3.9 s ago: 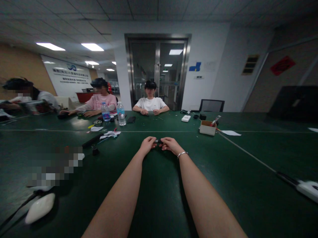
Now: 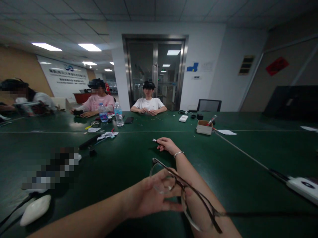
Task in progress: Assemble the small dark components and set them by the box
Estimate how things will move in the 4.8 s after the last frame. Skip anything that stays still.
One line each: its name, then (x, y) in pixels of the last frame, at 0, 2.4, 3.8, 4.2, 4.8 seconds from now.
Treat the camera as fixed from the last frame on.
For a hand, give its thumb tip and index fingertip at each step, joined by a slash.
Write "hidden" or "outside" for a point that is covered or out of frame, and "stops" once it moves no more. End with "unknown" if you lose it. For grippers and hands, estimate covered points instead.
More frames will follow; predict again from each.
dark-framed eyeglasses: (183, 192) (263, 211) stops
left hand: (154, 182)/(178, 174) (248, 222)/(253, 221) unknown

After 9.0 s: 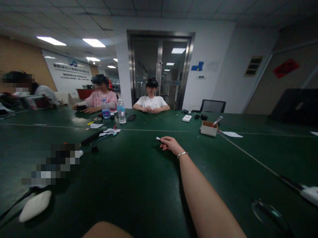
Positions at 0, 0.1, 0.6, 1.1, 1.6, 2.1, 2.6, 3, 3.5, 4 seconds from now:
right hand: (160, 140)/(160, 139) (161, 140)/(160, 139) (163, 138)/(161, 139) (160, 142)/(160, 139) (161, 140)/(160, 139) (161, 140)/(160, 139) (160, 142)/(160, 137) (167, 141)/(167, 140) (197, 142)/(196, 140) (199, 143)/(198, 141)

